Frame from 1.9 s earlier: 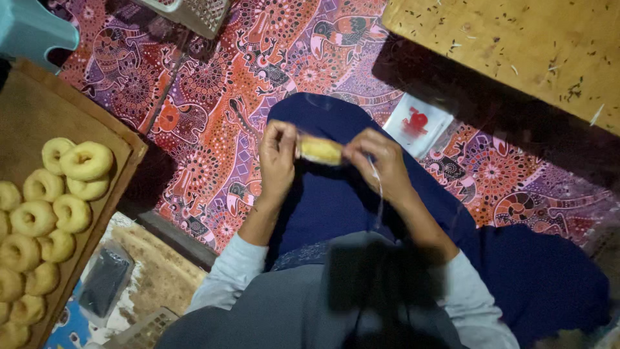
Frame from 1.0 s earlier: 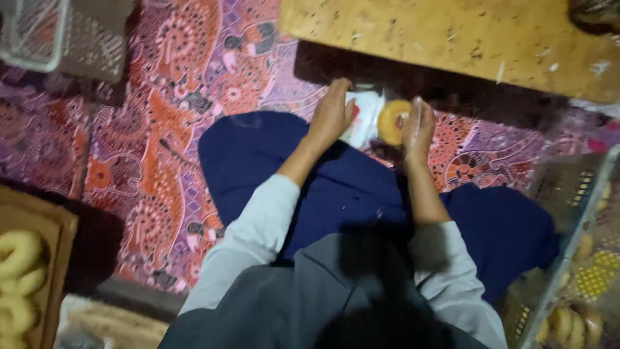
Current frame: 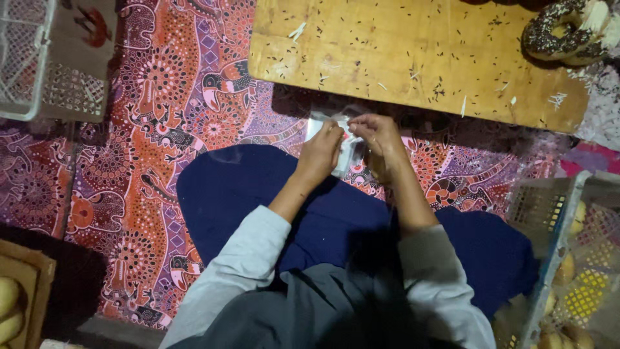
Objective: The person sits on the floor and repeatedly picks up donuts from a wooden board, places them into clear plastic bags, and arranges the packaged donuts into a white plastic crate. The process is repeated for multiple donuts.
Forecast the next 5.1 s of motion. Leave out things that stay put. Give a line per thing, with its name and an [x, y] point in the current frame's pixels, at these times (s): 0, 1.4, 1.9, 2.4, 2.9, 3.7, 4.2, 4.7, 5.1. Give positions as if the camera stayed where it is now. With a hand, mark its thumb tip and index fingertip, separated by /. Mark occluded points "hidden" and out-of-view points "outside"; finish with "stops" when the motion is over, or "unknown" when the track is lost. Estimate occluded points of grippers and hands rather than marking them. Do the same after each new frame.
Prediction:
sprinkled donut: [564, 31] [543, 43] [397, 95] [362, 97] [236, 212] [174, 269] [202, 244] [194, 256] [210, 217]
clear plastic bag with red logo: [339, 138] [389, 81] [391, 89] [359, 95] [245, 203] [189, 252] [207, 238] [201, 251] [213, 215]
left hand: [343, 142]/[340, 122] [355, 55]/[383, 50] [336, 70]/[371, 41] [372, 143]/[370, 129] [232, 213]/[237, 200] [176, 238]/[179, 227] [171, 228]/[186, 210] [189, 230]/[194, 228] [196, 221]/[198, 229]
right hand: [353, 126]/[353, 122] [524, 75]/[567, 18] [384, 130]/[428, 79] [373, 125]/[394, 84] [269, 206]/[269, 182] [264, 175]/[268, 167] [238, 216]/[230, 211] [224, 208]/[224, 214] [252, 199]/[266, 205]

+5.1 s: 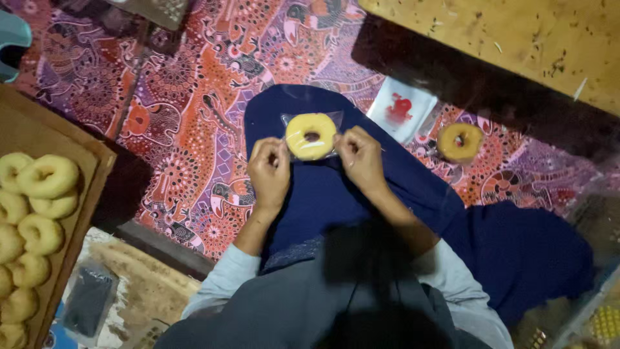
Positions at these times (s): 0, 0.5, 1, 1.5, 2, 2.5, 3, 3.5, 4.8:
sprinkled donut: [311, 136] [459, 136] [472, 140] stops
sprinkled donut: outside outside outside outside outside outside outside [510, 66] [297, 166]
clear plastic bag with red logo: [311, 136] [457, 136] [471, 142] stops
clear plastic bag with red logo: [401, 110] [401, 110] [401, 121] [419, 104] [489, 86] [521, 60] [515, 38] [513, 58] [299, 162]
left hand: [282, 141]/[281, 150] [409, 97]/[412, 76] [393, 106]/[396, 101] [412, 83]/[412, 51] [483, 109]/[488, 77] [507, 31]/[514, 5] outside/[509, 3] [479, 32]/[509, 19] [279, 144]/[283, 139]
right hand: [335, 138]/[345, 148] [480, 123]/[485, 118] [439, 102]/[453, 98] [434, 94]/[436, 85] [481, 93]/[523, 52] outside outside [495, 92]/[567, 46] [302, 158]/[300, 148]

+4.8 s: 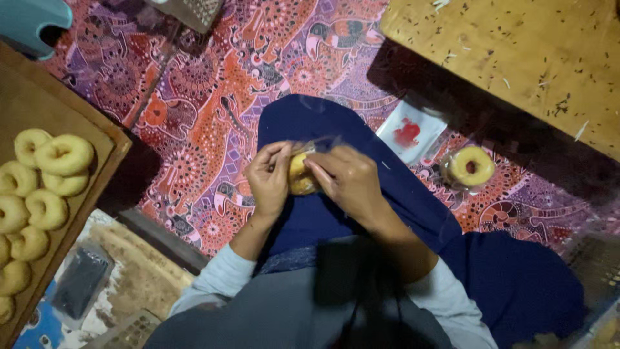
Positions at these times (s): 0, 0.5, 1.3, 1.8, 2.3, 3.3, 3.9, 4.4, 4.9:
sprinkled donut: [303, 172] [327, 175] [329, 137] [316, 172] [318, 167] [328, 159] [431, 171] [492, 171] [484, 167]
clear plastic bag with red logo: [305, 168] [331, 171] [329, 132] [316, 169] [318, 167] [327, 159] [428, 171] [488, 172] [479, 166]
left hand: [287, 148]/[292, 144] [312, 158]/[318, 153] [314, 161]/[320, 153] [287, 147]/[298, 151] [287, 166]/[291, 181] [308, 172]/[304, 184] [413, 173]/[411, 178] [480, 160]/[464, 158] [480, 156]/[470, 147]
right hand: [308, 165]/[308, 155] [366, 131]/[366, 111] [343, 178]/[351, 137] [342, 145]/[333, 143] [343, 160]/[351, 172] [344, 161]/[357, 138] [449, 155]/[443, 150] [500, 159]/[523, 161] [504, 165]/[486, 160]

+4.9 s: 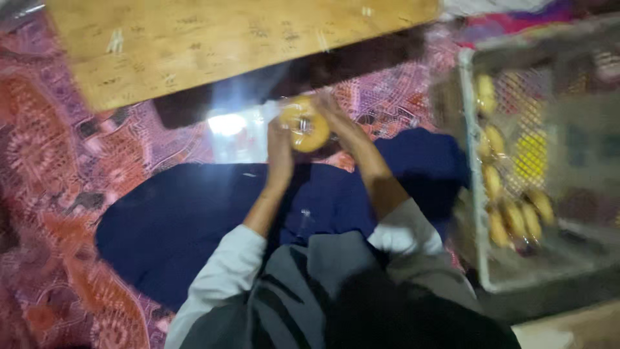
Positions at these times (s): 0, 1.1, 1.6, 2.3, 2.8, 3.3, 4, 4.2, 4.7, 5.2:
sprinkled donut: hidden hidden hidden hidden outside outside [118, 68] [118, 92] [92, 107] [46, 266]
clear plastic bag with red logo: [238, 135] [238, 135] [238, 135] [235, 138] [225, 108] [182, 51] [184, 66] [180, 83] [169, 86] [139, 210]
left hand: [286, 124]/[283, 117] [205, 155]/[191, 148] [251, 125]/[245, 111] [202, 123]/[188, 110] [183, 97]/[171, 66] [115, 35]/[127, 25] [114, 72]/[121, 26] [109, 79]/[124, 23] [206, 127]/[179, 113] [147, 235]/[142, 228]

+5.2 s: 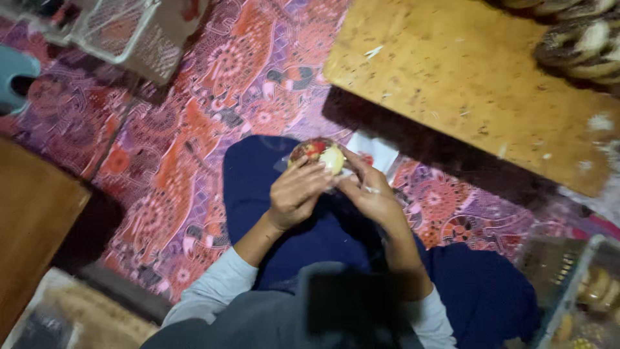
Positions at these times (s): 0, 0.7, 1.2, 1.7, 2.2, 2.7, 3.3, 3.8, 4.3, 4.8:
sprinkled donut: [318, 158] [261, 211] [274, 207] [280, 217] [281, 198] [284, 178] [295, 177] [417, 184] [424, 185] [424, 185]
clear plastic bag with red logo: [318, 160] [271, 207] [283, 203] [286, 217] [284, 193] [285, 178] [294, 176] [417, 185] [424, 185] [424, 185]
clear plastic bag with red logo: [372, 155] [372, 155] [372, 155] [372, 155] [372, 155] [372, 155] [372, 155] [372, 155] [382, 167] [406, 140]
left hand: [325, 183]/[330, 176] [264, 181]/[271, 177] [274, 186]/[279, 182] [283, 193]/[290, 186] [261, 192]/[245, 172] [256, 182]/[260, 186] [275, 193]/[275, 197] [383, 150]/[387, 134] [373, 155]/[381, 143] [408, 144]/[404, 112]
right hand: [336, 181]/[339, 150] [274, 197]/[262, 182] [306, 177]/[299, 160] [297, 181]/[290, 161] [298, 208]/[295, 185] [316, 166]/[311, 171] [345, 170]/[345, 166] [439, 169]/[440, 170] [421, 162]/[423, 158] [414, 143]/[416, 139]

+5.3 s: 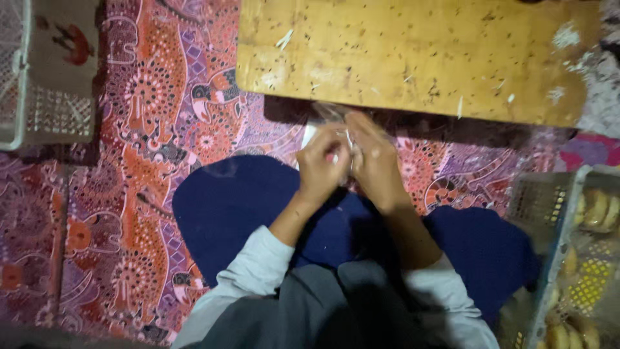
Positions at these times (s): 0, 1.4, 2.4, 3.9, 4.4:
sprinkled donut: hidden [353, 83] [238, 215] [225, 232] [220, 225]
clear plastic bag with red logo: [339, 141] [351, 81] [246, 204] [230, 225] [226, 220]
left hand: [344, 143]/[343, 137] [297, 67]/[323, 35] [214, 214]/[224, 205] [194, 217]/[207, 210] [189, 231]/[196, 246]
right hand: [358, 142]/[353, 115] [341, 110]/[381, 56] [261, 214]/[264, 200] [242, 207]/[232, 205] [250, 209]/[260, 216]

